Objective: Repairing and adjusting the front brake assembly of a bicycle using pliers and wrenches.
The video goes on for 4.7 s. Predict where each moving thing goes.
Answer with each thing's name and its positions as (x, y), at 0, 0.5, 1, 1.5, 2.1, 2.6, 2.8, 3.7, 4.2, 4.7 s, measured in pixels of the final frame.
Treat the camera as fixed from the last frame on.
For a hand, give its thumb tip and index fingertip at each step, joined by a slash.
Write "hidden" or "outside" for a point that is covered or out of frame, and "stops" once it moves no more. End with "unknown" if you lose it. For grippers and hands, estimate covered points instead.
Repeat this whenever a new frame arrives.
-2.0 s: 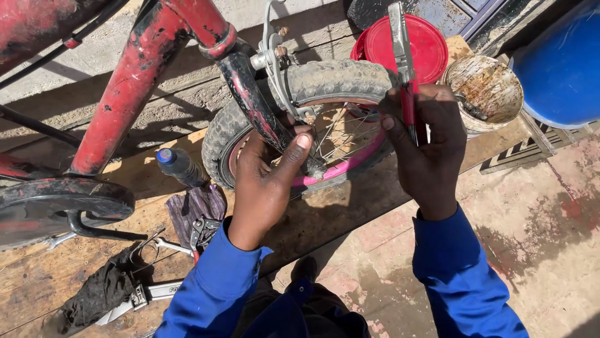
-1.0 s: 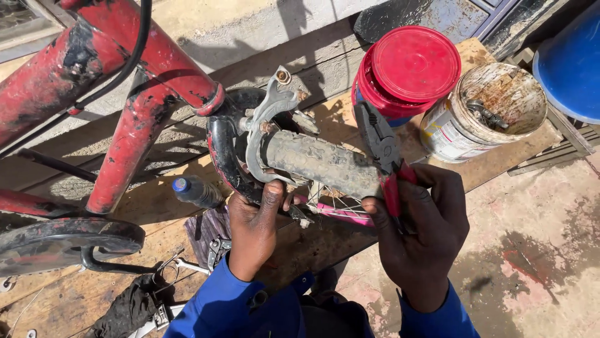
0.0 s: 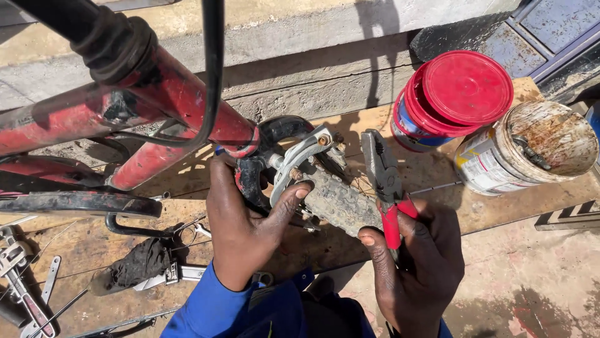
red-handled pliers: (392, 199) (420, 186) (383, 182) (375, 184) (360, 178) (372, 173) (371, 172) (370, 173) (376, 171) (379, 175)
small red bicycle: (230, 146) (221, 152) (214, 151) (212, 152) (207, 154) (215, 142) (212, 145) (202, 152) (208, 149) (219, 154)
left hand: (308, 197)/(256, 155) (287, 180)/(227, 157) (277, 182)/(230, 154) (275, 184)/(230, 153) (280, 191)/(232, 149) (285, 188)/(242, 155) (280, 192)/(239, 145) (282, 191)/(240, 146) (298, 187)/(263, 143) (299, 184)/(265, 157)
right hand: (362, 235)/(386, 218) (434, 237)/(433, 194) (416, 222)/(399, 187) (405, 226)/(390, 186) (397, 208)/(403, 161) (423, 199)/(425, 158) (426, 199)/(423, 154) (428, 195)/(420, 140) (431, 187)/(429, 139) (431, 218)/(421, 150)

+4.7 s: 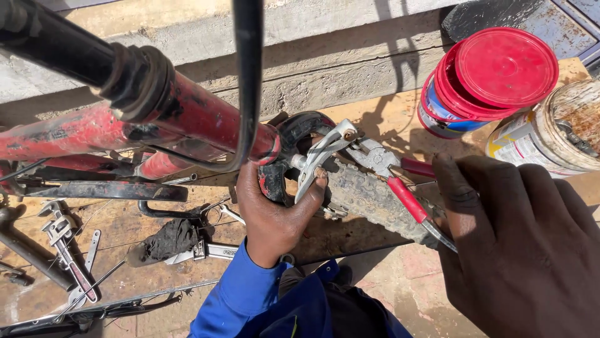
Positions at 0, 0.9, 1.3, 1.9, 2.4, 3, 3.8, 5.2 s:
red-handled pliers: (401, 175) (402, 183) (393, 175) (400, 152) (402, 144) (418, 164) (420, 168) (403, 148)
left hand: (318, 180)/(285, 152) (315, 183)/(289, 143) (311, 183)/(283, 137) (321, 194)/(289, 129) (320, 192)/(293, 145) (310, 197)/(291, 156) (308, 197)/(286, 145) (307, 196)/(281, 134)
right hand: (455, 222)/(449, 151) (487, 271)/(544, 222) (499, 214)/(512, 188) (566, 145)/(527, 142) (562, 109)/(526, 119) (498, 170)/(542, 104) (523, 164)/(548, 131) (441, 152)/(477, 140)

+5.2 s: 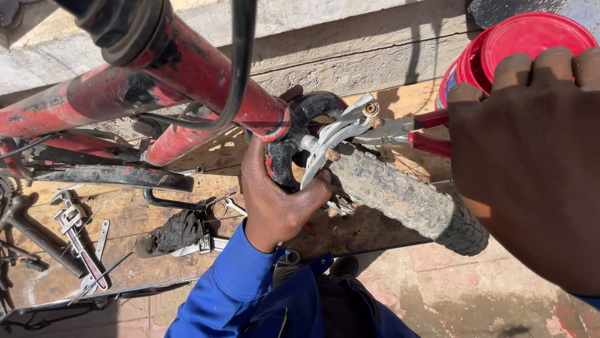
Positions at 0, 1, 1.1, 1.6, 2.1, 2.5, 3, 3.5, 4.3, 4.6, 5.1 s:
red-handled pliers: (424, 131) (421, 125) (421, 123) (418, 150) (414, 156) (412, 135) (390, 145) (399, 135) (410, 131) (414, 123) (412, 120)
small red bicycle: (255, 120) (255, 118) (255, 115) (254, 117) (250, 116) (248, 109) (243, 111) (245, 112) (246, 113) (246, 111) (248, 122)
left hand: (320, 180)/(294, 114) (334, 172)/(294, 117) (334, 171)/(292, 120) (332, 166)/(290, 125) (321, 178)/(286, 119) (316, 167)/(278, 106) (316, 155)/(273, 102) (319, 167)/(276, 108) (315, 183)/(278, 95) (318, 179)/(286, 113) (321, 185)/(291, 113)
right hand: (467, 135)/(508, 122) (480, 114)/(493, 111) (431, 125)/(491, 112) (469, 171)/(480, 120) (468, 162)/(495, 173) (497, 130)/(501, 144) (450, 157)/(467, 176) (466, 129)/(470, 143) (443, 136)/(479, 124) (460, 128)/(485, 107) (449, 110)/(474, 94)

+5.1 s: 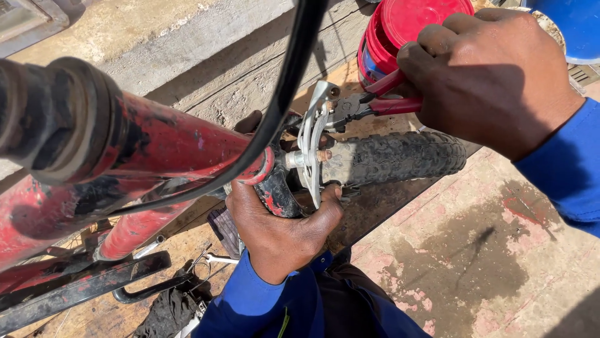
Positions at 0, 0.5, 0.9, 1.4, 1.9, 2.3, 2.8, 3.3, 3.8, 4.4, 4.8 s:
red-handled pliers: (379, 99) (377, 90) (386, 90) (447, 51) (470, 34) (455, 82) (446, 98) (450, 141) (436, 134) (509, 62) (448, 83)
small red bicycle: (234, 161) (231, 152) (236, 156) (244, 157) (255, 154) (257, 159) (247, 141) (253, 160) (256, 150) (249, 148) (248, 150)
left hand: (333, 193)/(277, 135) (334, 180)/(277, 138) (336, 171)/(268, 144) (344, 171)/(271, 146) (355, 166)/(289, 130) (347, 182)/(287, 133) (329, 184)/(285, 129) (337, 186)/(278, 125) (335, 181)/(282, 130) (331, 180)/(290, 123) (329, 182)/(281, 131)
right hand: (409, 78)/(425, 57) (416, 77)/(423, 55) (447, 72)/(441, 47) (517, 36)/(505, 55) (510, 75)/(467, 63) (491, 106)/(481, 96) (504, 93)/(481, 70) (491, 104)/(473, 105) (468, 122)/(455, 126) (584, 30)/(561, 8) (482, 44)/(470, 48)

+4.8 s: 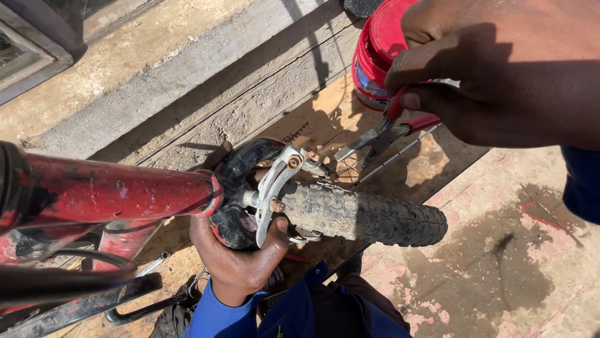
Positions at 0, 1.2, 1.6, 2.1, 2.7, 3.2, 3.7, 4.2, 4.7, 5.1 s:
red-handled pliers: (390, 126) (338, 119) (328, 113) (326, 123) (337, 119) (343, 116) (355, 135) (364, 123) (366, 122) (357, 129)
small red bicycle: (192, 195) (205, 183) (208, 191) (183, 188) (187, 192) (186, 191) (190, 170) (218, 167) (210, 156) (205, 166)
left hand: (279, 221)/(226, 176) (282, 221)/(240, 189) (281, 224)/(242, 189) (278, 225)/(230, 171) (286, 207)/(219, 198) (269, 205)/(219, 197) (263, 203)/(219, 175) (280, 195)/(238, 174) (274, 183)/(228, 158) (273, 197)/(226, 172)
right hand: (419, 89)/(409, 93) (296, 71)/(270, 84) (276, 70)/(239, 89) (358, 151)/(289, 130) (359, 112)/(314, 90) (381, 116)/(377, 92) (391, 141)/(378, 117) (432, 94)/(364, 109) (425, 104)/(369, 106) (402, 120)/(377, 88)

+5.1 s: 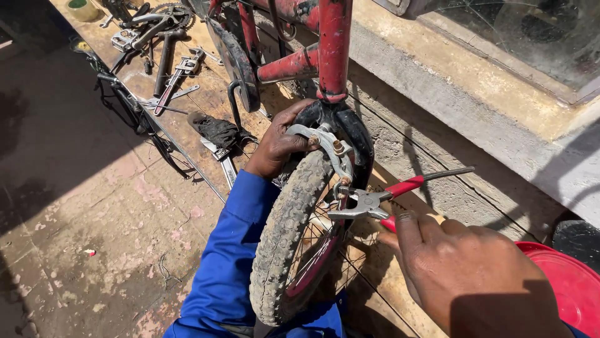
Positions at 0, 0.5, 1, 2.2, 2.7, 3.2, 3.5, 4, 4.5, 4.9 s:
red-handled pliers: (380, 201) (366, 211) (367, 202) (370, 174) (369, 175) (371, 193) (377, 190) (382, 194) stops
small red bicycle: (323, 89) (306, 96) (307, 91) (301, 92) (301, 89) (304, 100) (311, 99) (316, 104) stops
left hand: (310, 147)/(323, 107) (290, 158)/(319, 106) (290, 152)/(315, 98) (289, 143)/(310, 97) (286, 140)/(309, 96) (293, 148)/(312, 103) (298, 148)/(319, 106) (298, 161)/(324, 109) (302, 160)/(320, 103) (297, 156)/(324, 103)
right hand: (396, 240)/(425, 214) (414, 261)/(390, 227) (417, 246)/(401, 217) (410, 188)/(400, 179) (418, 194)/(405, 184) (412, 223)/(408, 207) (408, 225)/(418, 211) (414, 211)/(411, 167) (441, 258)/(413, 206) (418, 232)/(424, 178)

